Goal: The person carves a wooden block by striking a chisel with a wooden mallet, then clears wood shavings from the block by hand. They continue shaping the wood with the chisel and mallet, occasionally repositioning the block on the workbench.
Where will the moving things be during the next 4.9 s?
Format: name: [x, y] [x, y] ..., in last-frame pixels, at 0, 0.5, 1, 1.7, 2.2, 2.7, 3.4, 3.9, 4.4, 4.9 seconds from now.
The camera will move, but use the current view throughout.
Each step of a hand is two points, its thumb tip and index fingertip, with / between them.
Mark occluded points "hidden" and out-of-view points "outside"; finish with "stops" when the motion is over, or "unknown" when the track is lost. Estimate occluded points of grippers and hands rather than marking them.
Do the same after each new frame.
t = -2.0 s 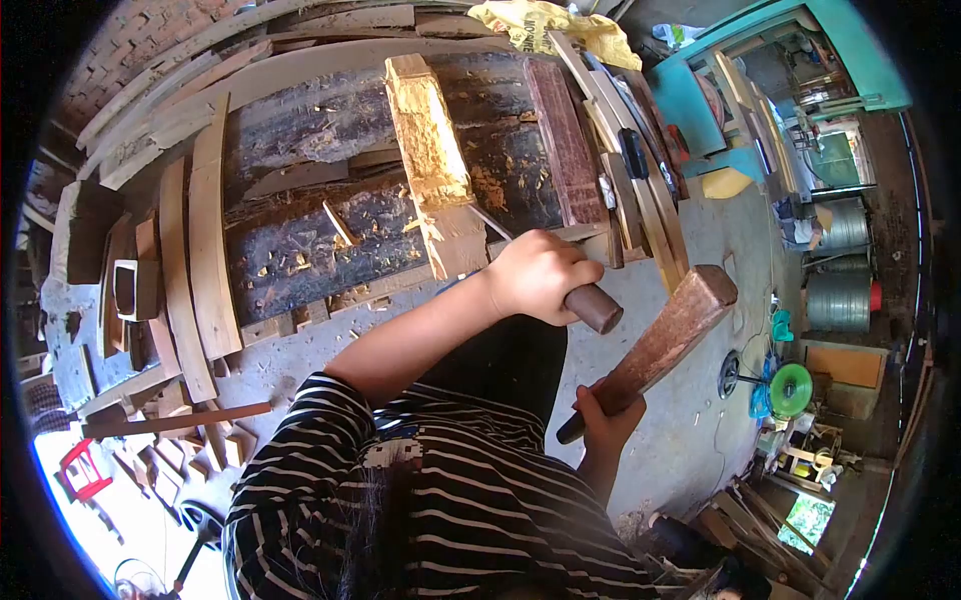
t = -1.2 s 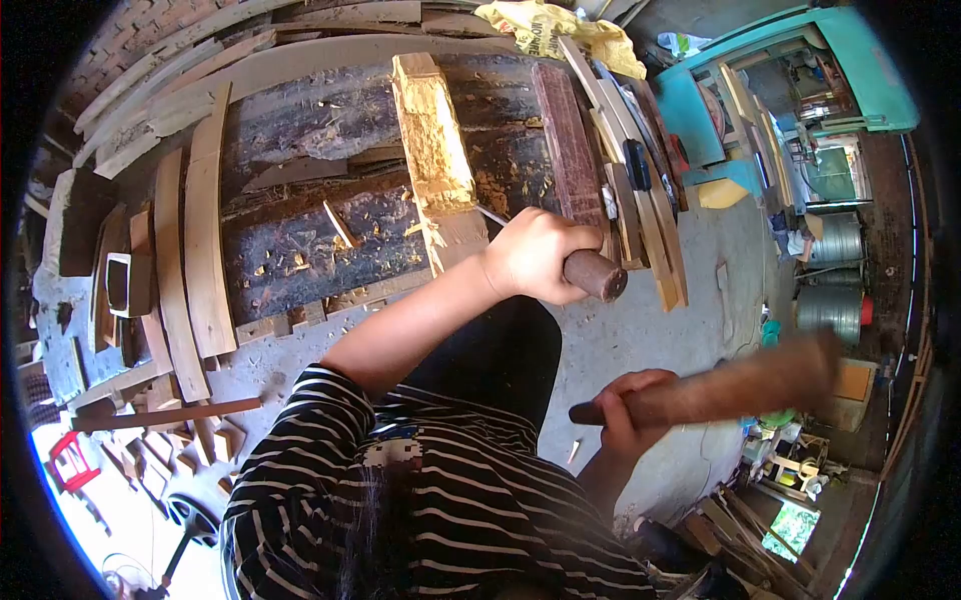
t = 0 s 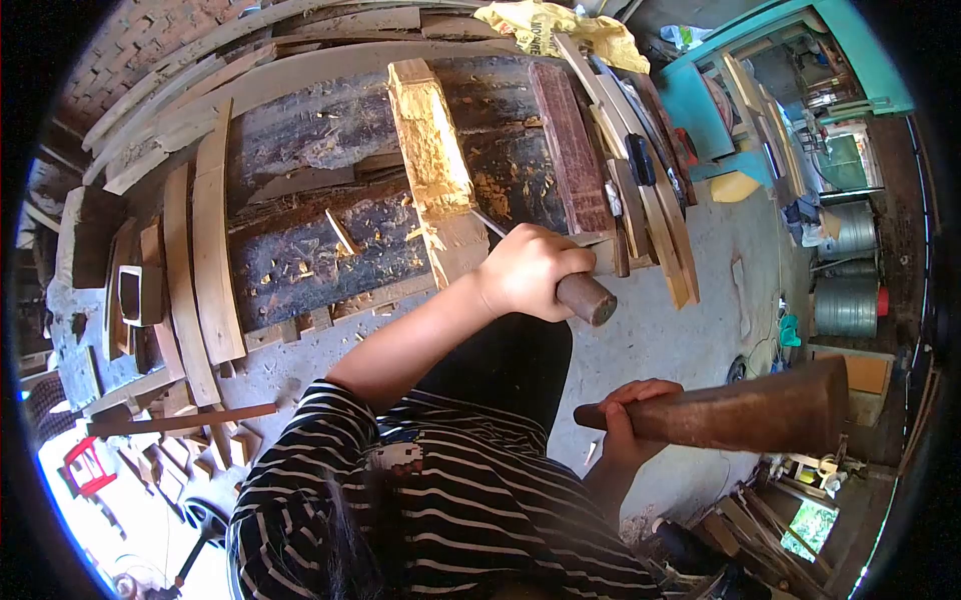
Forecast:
chisel with wooden handle: [547, 268] [539, 256] [538, 270] [576, 359] [593, 343] [596, 348] [593, 352] [598, 378] [605, 402] [598, 402]
wooden mallet: [724, 415] [611, 319] [606, 334] [652, 343] [659, 316] [659, 325] [651, 331] [665, 348] [668, 380] [658, 373]
left hand: [574, 299]/[582, 270] [573, 287]/[582, 263] [564, 301]/[579, 277] [515, 345]/[541, 256] [504, 220]/[481, 221] [440, 220]/[429, 212] [464, 221]/[466, 203] [456, 231]/[459, 208] [444, 207]/[449, 192] [366, 205]/[385, 199]
right hand: [608, 403]/[646, 392] [554, 382]/[569, 380] [558, 394]/[578, 373] [629, 376]/[625, 345] [643, 355]/[635, 327] [641, 358]/[634, 333] [635, 360]/[626, 339] [641, 386]/[637, 363] [647, 411]/[642, 389] [636, 409]/[629, 388]

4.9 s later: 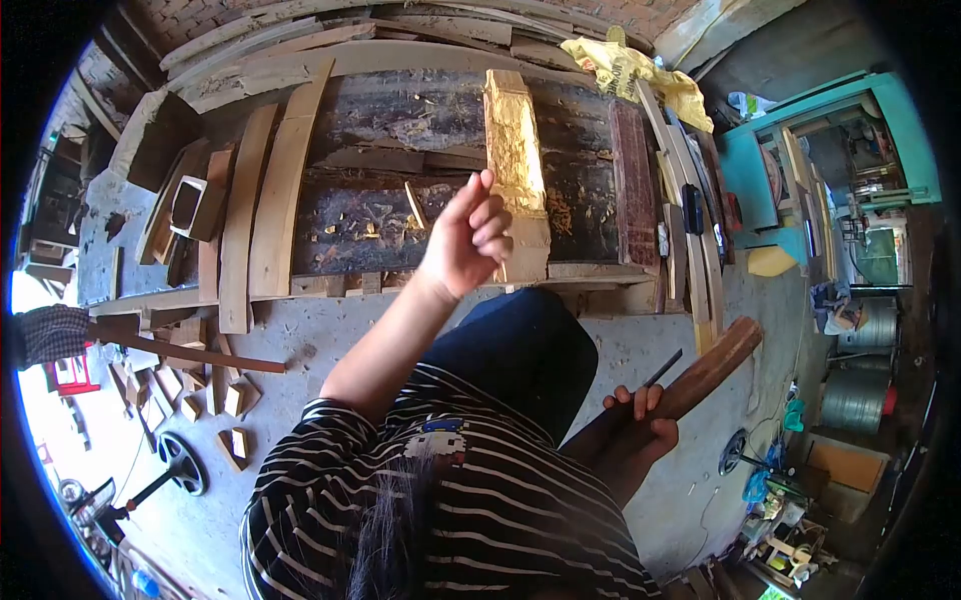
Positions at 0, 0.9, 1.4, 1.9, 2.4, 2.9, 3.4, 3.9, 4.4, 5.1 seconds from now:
chisel with wooden handle: [623, 411] [612, 406] [572, 389] [581, 284] [590, 266] [591, 275] [592, 279] [595, 262] [581, 273] [588, 278]
wooden mallet: [683, 393] [671, 393] [671, 354] [632, 368] [639, 348] [712, 463] [717, 457] [727, 493] [629, 336] [702, 431]
left hand: [465, 178]/[487, 175] [548, 414]/[613, 396] [576, 427]/[589, 415] [605, 324]/[612, 300] [635, 289]/[629, 273] [626, 307]/[624, 285] [625, 312]/[626, 292] [631, 287]/[629, 264] [619, 313]/[621, 290] [622, 308]/[624, 289]
right hand: [657, 423]/[654, 403] [653, 422]/[646, 403] [640, 389]/[639, 361] [604, 399]/[605, 381] [604, 387]/[617, 370] [629, 401]/[648, 396] [609, 413]/[629, 409] [638, 422]/[686, 415] [588, 396]/[602, 381] [609, 400]/[642, 392]

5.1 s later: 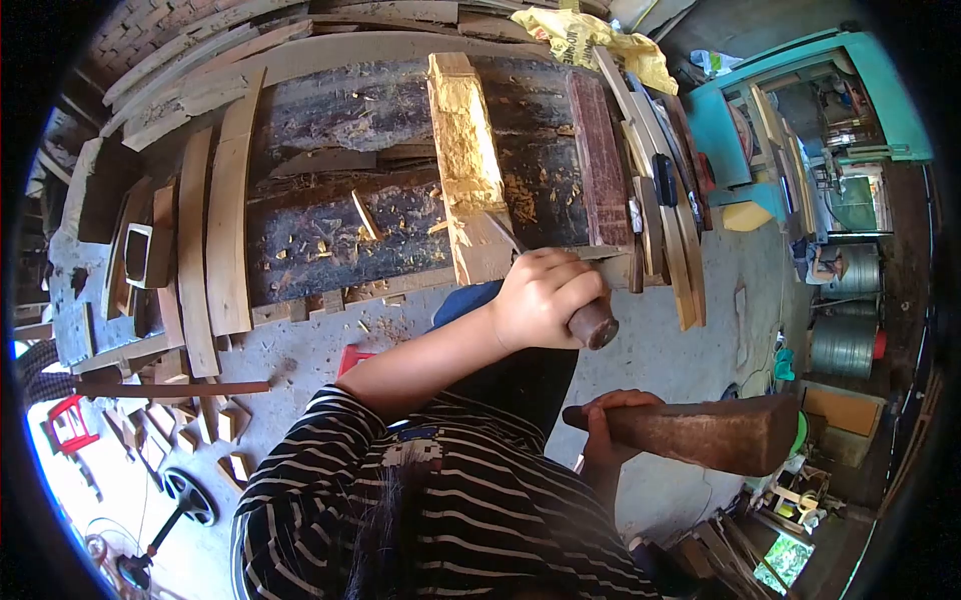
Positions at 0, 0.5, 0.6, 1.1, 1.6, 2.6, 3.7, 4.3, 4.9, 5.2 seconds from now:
chisel with wooden handle: [556, 285] [550, 272] [548, 281] [564, 260] [563, 263] [538, 276] [542, 284] [529, 282] [528, 283] [519, 285]
wooden mallet: [691, 430] [710, 496] [706, 489] [727, 485] [728, 482] [603, 358] [704, 424] [675, 501] [654, 512] [613, 348]
left hand: [597, 313]/[596, 295] [590, 299]/[585, 276] [587, 311]/[584, 290] [609, 284]/[604, 262] [609, 287]/[606, 264] [588, 319]/[582, 293] [583, 318]/[579, 297] [568, 319]/[568, 302] [573, 305]/[560, 290] [560, 323]/[552, 299]
right hand: [591, 405]/[625, 395] [632, 431]/[687, 427] [611, 423]/[664, 419] [640, 423]/[694, 415] [640, 420]/[695, 411] [557, 404]/[580, 395] [593, 424]/[630, 408] [572, 425]/[607, 418] [583, 447]/[621, 441] [548, 401]/[561, 399]

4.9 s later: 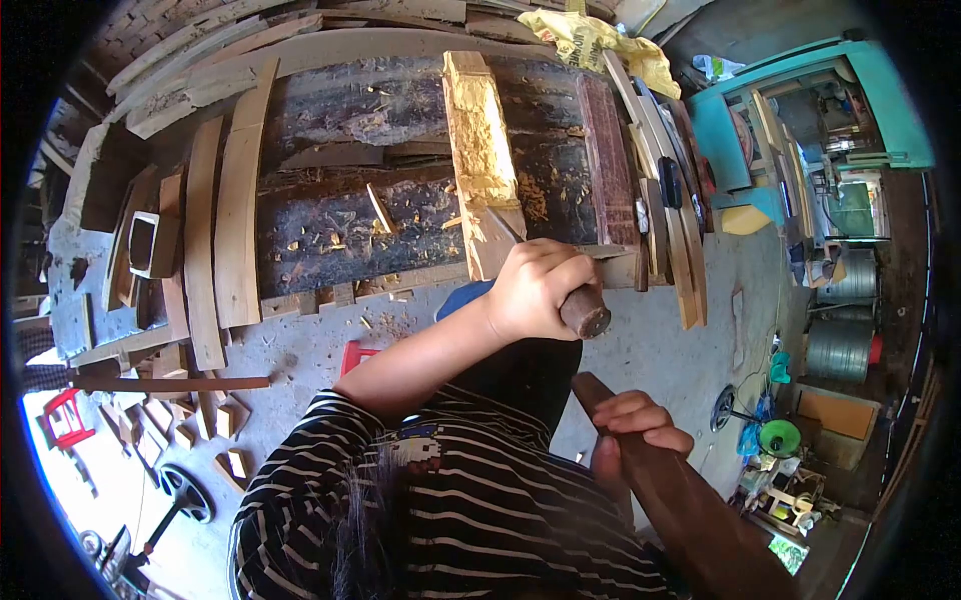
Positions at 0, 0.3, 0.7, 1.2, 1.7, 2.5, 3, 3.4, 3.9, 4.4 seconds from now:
chisel with wooden handle: [550, 276] [541, 278] [540, 284] [557, 274] [547, 276] [545, 299] stops
wooden mallet: [673, 495] [626, 341] [623, 373] [692, 469] [668, 456] [636, 434] hidden hidden hidden hidden
left hand: [592, 298]/[581, 284] [579, 315]/[573, 291] [573, 325]/[575, 302] [596, 301]/[589, 283] [578, 315]/[578, 292] [577, 315]/[571, 313] [571, 313]/[567, 316] stops
right hand: [603, 434]/[640, 428] [562, 393]/[577, 391] [552, 407]/[573, 390] [588, 408]/[621, 398] [577, 407]/[595, 400] [569, 444]/[583, 435] [688, 525]/[708, 529] [678, 543]/[697, 544] [685, 541]/[702, 536] [673, 562]/[690, 553]

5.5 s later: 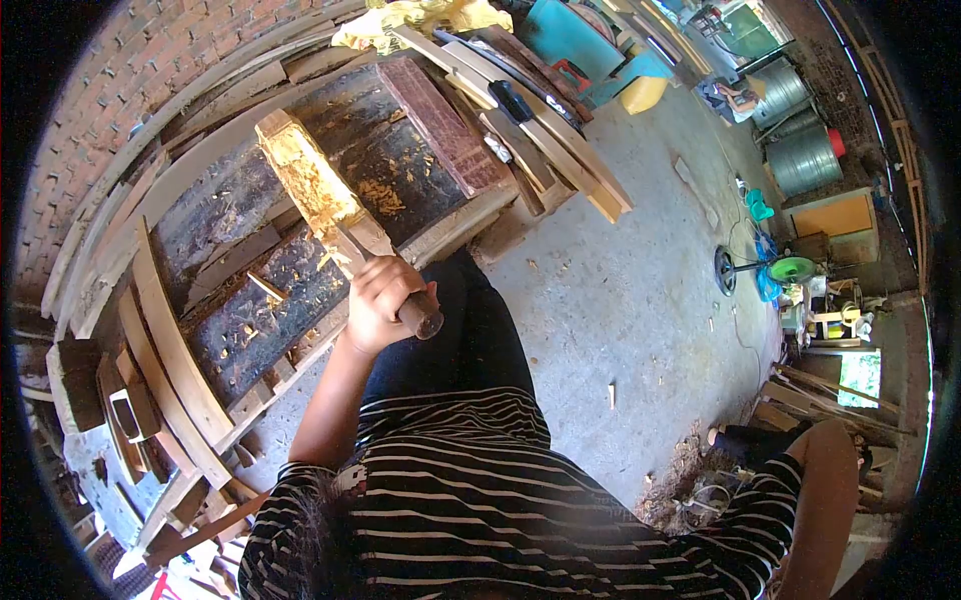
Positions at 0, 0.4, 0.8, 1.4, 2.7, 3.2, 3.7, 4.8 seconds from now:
chisel with wooden handle: [392, 285] [392, 285] [392, 285] [380, 303] [365, 282] [379, 290] [373, 285] [368, 288]
wooden mallet: hidden hidden hidden hidden [671, 344] [592, 373] [441, 323] [564, 314]
left hand: [432, 286]/[420, 288] [430, 287]/[420, 288] [431, 286]/[420, 287] [421, 292]/[408, 300] [413, 275]/[396, 269] [431, 312]/[414, 287] [434, 306]/[426, 290] [414, 283]/[396, 276]
right hand: [700, 512]/[709, 482] [706, 521]/[710, 489] [712, 525]/[711, 493] [716, 506]/[699, 466] [580, 415]/[570, 367] [489, 413]/[497, 366] [454, 396]/[468, 357] [519, 376]/[533, 348]

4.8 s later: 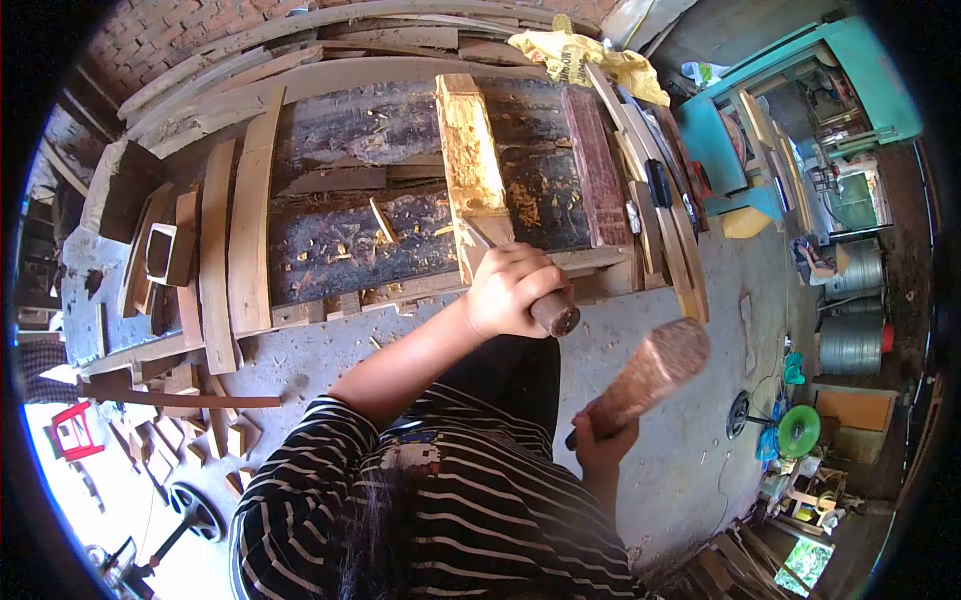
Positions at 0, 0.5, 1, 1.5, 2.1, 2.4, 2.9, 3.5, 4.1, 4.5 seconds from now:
chisel with wooden handle: [524, 280] [501, 271] [526, 267] [518, 264] [524, 282] [516, 272] [459, 182] [451, 194] [494, 239] [419, 118]
wooden mallet: [641, 382] [556, 327] [701, 422] [582, 323] [602, 365] [580, 380] [586, 365] [585, 363] [527, 373] [501, 383]
left hand: [564, 298]/[559, 285] [550, 314]/[547, 289] [569, 292]/[563, 276] [560, 318]/[563, 290] [553, 328]/[562, 302] [544, 306]/[542, 285] [482, 198]/[445, 189] [468, 206]/[436, 200] [478, 242]/[490, 220] [461, 156]/[497, 154]
right hand: [578, 417]/[603, 399] [541, 387]/[572, 359] [596, 426]/[628, 392] [544, 379]/[578, 355] [548, 401]/[575, 380] [538, 412]/[566, 397] [540, 404]/[574, 388] [546, 400]/[573, 388] [523, 414]/[550, 401] [513, 425]/[535, 410]

